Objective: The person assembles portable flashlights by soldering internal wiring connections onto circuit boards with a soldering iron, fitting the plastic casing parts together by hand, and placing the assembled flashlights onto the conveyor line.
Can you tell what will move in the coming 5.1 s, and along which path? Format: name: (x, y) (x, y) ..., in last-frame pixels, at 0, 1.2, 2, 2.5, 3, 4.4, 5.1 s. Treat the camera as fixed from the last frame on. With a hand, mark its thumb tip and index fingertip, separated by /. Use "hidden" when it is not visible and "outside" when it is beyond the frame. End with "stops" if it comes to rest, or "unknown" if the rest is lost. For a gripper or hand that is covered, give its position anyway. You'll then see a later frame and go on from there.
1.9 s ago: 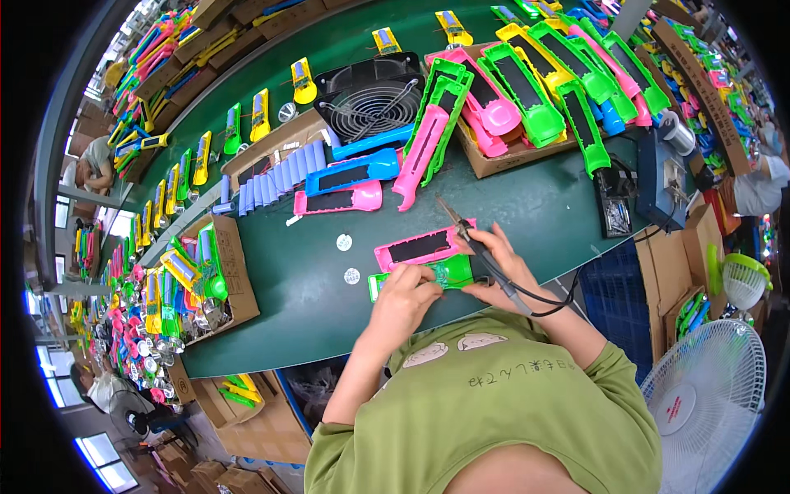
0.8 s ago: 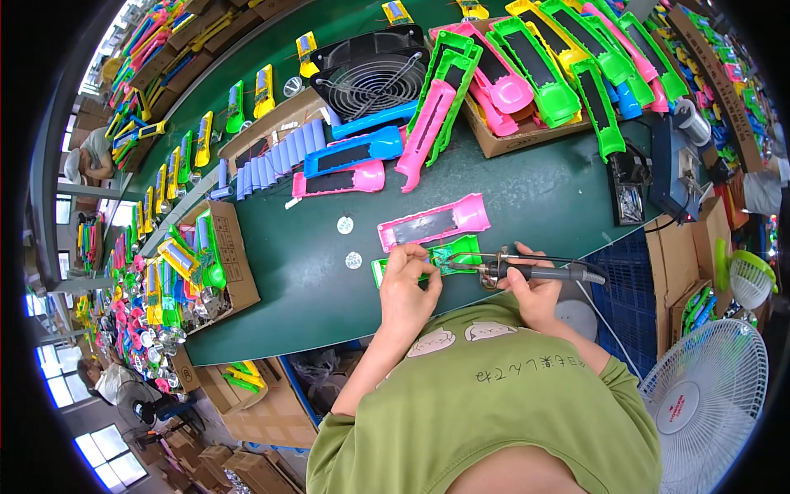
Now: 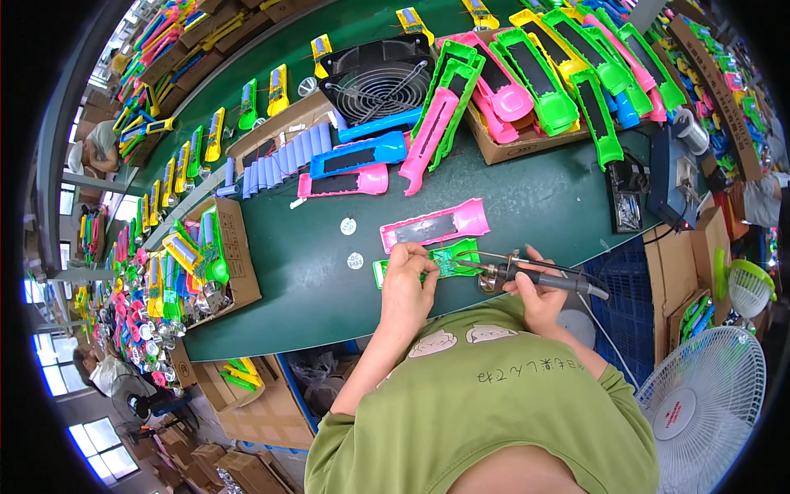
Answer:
soldering iron: (531, 275) (534, 283) (530, 283) (561, 265) (587, 240) (580, 238) (572, 157)
pink casing cover with dark panel: (432, 226) (432, 226) (432, 226) (432, 226) (434, 232) (282, 55) (296, 44)
green flashlight body with battery: (427, 263) (430, 264) (430, 264) (430, 264) (430, 264) (294, 48) (310, 46)
yellow flashlight body with battery: (278, 90) (278, 90) (278, 90) (278, 90) (278, 90) (278, 90) (403, 264)
left hand: (435, 274)/(431, 268) (434, 286)/(442, 275) (435, 286)/(444, 277) (435, 280)/(441, 271) (396, 262)/(387, 247) (313, 85)/(321, 78) (404, 285)/(412, 246)
right hand: (516, 277)/(519, 263) (517, 284)/(517, 272) (510, 283)/(508, 275) (545, 263)/(547, 250) (579, 242)/(585, 230) (571, 235)/(579, 225) (559, 144)/(573, 127)

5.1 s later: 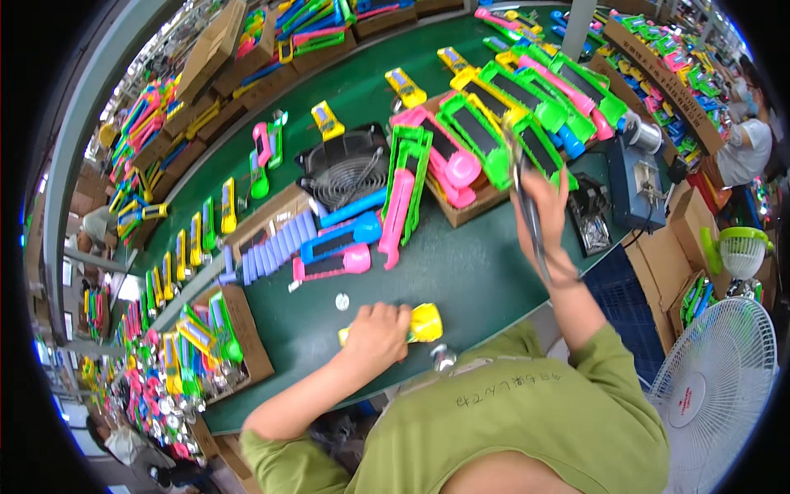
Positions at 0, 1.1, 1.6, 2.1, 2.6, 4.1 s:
soldering iron: (527, 204) (495, 301) (497, 290) (490, 291) (521, 304) (516, 291)
yellow flashlight body with battery: (395, 327) (419, 339) stops
green casing cover with dark panel: (476, 138) (447, 302) (450, 302) (449, 302) (450, 304) (423, 291)
left hand: (399, 345)/(400, 311) (397, 314)/(397, 309) (411, 307)/(412, 305) (408, 306)/(412, 303) (407, 305)/(409, 302) (431, 307)/(432, 304)
right hand: (515, 193)/(522, 176) (489, 300)/(486, 289) (482, 294)/(482, 286) (474, 296)/(473, 289) (502, 309)/(507, 292) (492, 300)/(493, 282)

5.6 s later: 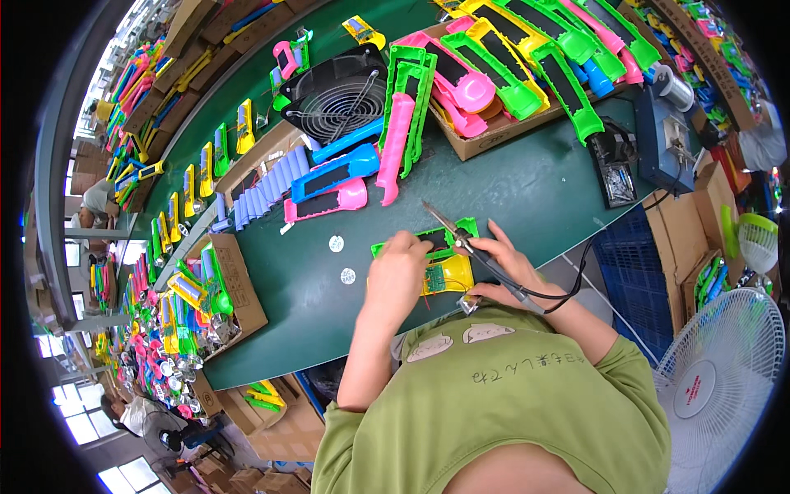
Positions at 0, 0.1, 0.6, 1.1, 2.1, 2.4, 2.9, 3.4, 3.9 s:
soldering iron: (481, 257) (487, 244) (528, 255) (533, 272) stops
left hand: (421, 262)/(426, 254) (417, 284)/(424, 269) (446, 274)/(446, 270) (439, 279)/(435, 275) (436, 276)/(432, 275) (422, 309)/(417, 288) (426, 294)/(427, 286) (441, 283)/(444, 276) (440, 286)/(444, 279)
right hand: (471, 292)/(475, 242) (477, 280)/(478, 228) (504, 271)/(512, 241) (514, 275)/(518, 262) (516, 275)/(518, 261) (515, 274)/(519, 262) (517, 274)/(518, 264) (515, 279)/(519, 267) (510, 280)/(512, 269)

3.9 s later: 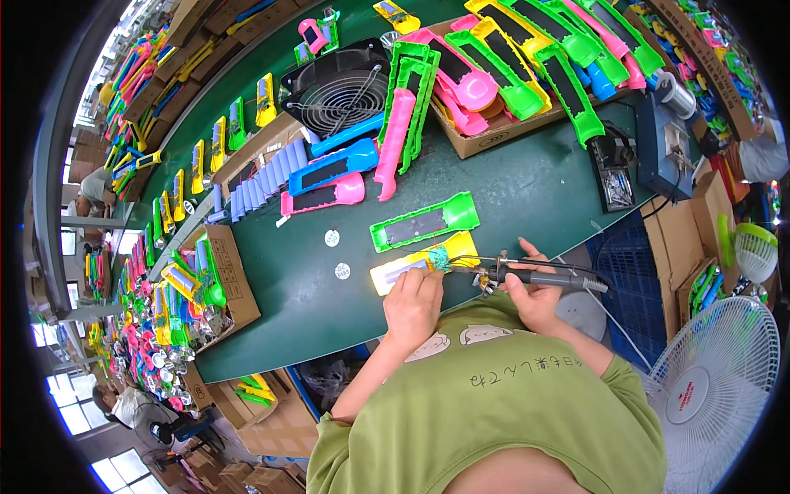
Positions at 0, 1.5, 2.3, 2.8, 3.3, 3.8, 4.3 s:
soldering iron: (531, 277) (604, 148) (619, 216) (552, 239) (529, 229) (516, 236) (512, 259)
yellow flashlight body with battery: (425, 263) (431, 265) (268, 79) (275, 65) stops
green casing cover with dark panel: (423, 222) (414, 253) (252, 71) (262, 66) stops
yellow flashlight body with battery: (264, 99) (264, 99) (264, 99) (268, 79) (413, 272) (415, 278) (419, 287)
green casing cover with dark panel: (569, 94) (572, 94) (570, 181) (506, 202) (478, 197) (464, 208) (451, 248)
left hand: (436, 282)/(440, 275) (405, 285)/(381, 275) (273, 88)/(261, 74) (256, 79)/(257, 68) (428, 291)/(419, 262) (440, 280)/(442, 272) (392, 250)/(389, 244)
right hand: (506, 278)/(509, 267) (585, 132)/(617, 117) (598, 235)/(624, 221) (539, 242)/(545, 220) (521, 228)/(523, 211) (508, 234)/(508, 214) (501, 269)/(496, 242)

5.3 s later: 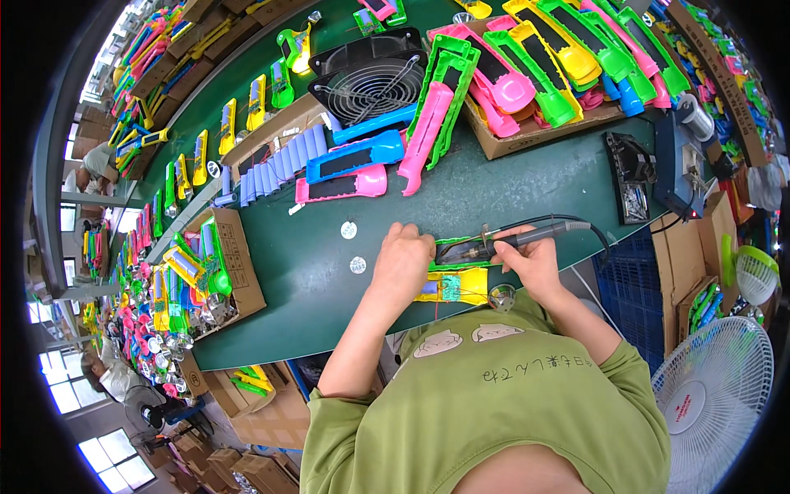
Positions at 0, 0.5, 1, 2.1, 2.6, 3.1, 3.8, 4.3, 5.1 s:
soldering iron: (518, 238) (549, 263) (538, 252) (556, 235) (539, 238) (560, 250) (510, 248) (522, 242) (499, 239)
green casing cover with dark panel: (469, 253) (475, 251) (475, 253) (443, 253) (443, 253) (443, 253) (443, 255) (453, 251) (450, 252)
left hand: (424, 255)/(426, 253) (423, 254)/(426, 253) (420, 257)/(425, 253) (452, 257)/(453, 256) (451, 255)/(450, 256) (451, 255)/(451, 256) (432, 280)/(430, 269) (404, 262)/(403, 259) (405, 255)/(408, 256)
right hand: (496, 247)/(496, 239) (531, 264)/(537, 243) (517, 270)/(528, 233) (538, 244)/(539, 232) (522, 246)/(522, 237) (536, 255)/(537, 245) (491, 273)/(503, 230) (504, 269)/(512, 223) (477, 246)/(477, 238)

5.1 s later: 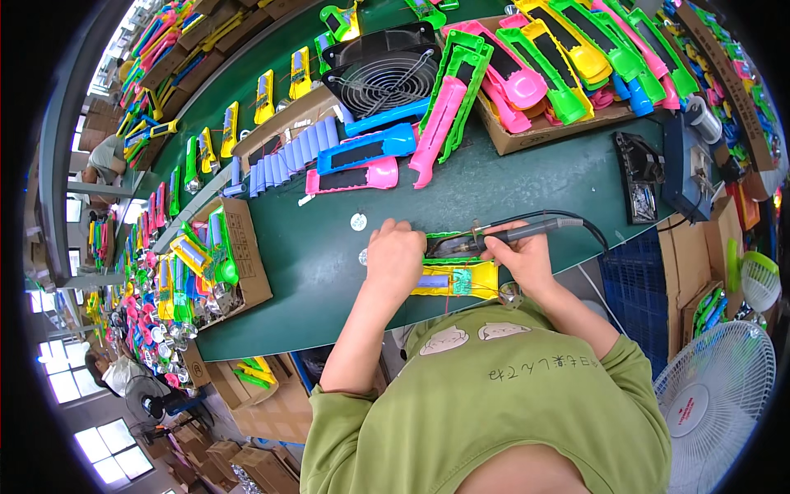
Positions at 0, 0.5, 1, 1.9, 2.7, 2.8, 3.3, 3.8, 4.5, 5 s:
soldering iron: (509, 235) (520, 250) (497, 270) (513, 243) (557, 275) (557, 275) (556, 272) (560, 274) stops
yellow flashlight body with battery: (447, 280) (447, 280) (447, 280) (455, 259) stops
green casing cover with dark panel: (459, 247) (463, 246) (465, 244) (468, 223) (469, 217) stops
left hand: (414, 249)/(417, 249) (415, 249)/(415, 248) (410, 247)/(411, 248) (465, 277)/(469, 270) (461, 269)/(458, 265) (461, 269)/(458, 265) (460, 268)/(459, 264) (460, 266)/(457, 263) (404, 292)/(399, 278) (461, 276)/(470, 265)
right hand: (487, 241)/(487, 233) (504, 257)/(506, 242) (486, 303)/(491, 255) (501, 273)/(505, 225) (536, 277)/(542, 265) (536, 274)/(542, 262) (537, 273)/(540, 261) (543, 274)/(550, 260) (540, 279)/(547, 261) (541, 280)/(549, 266)

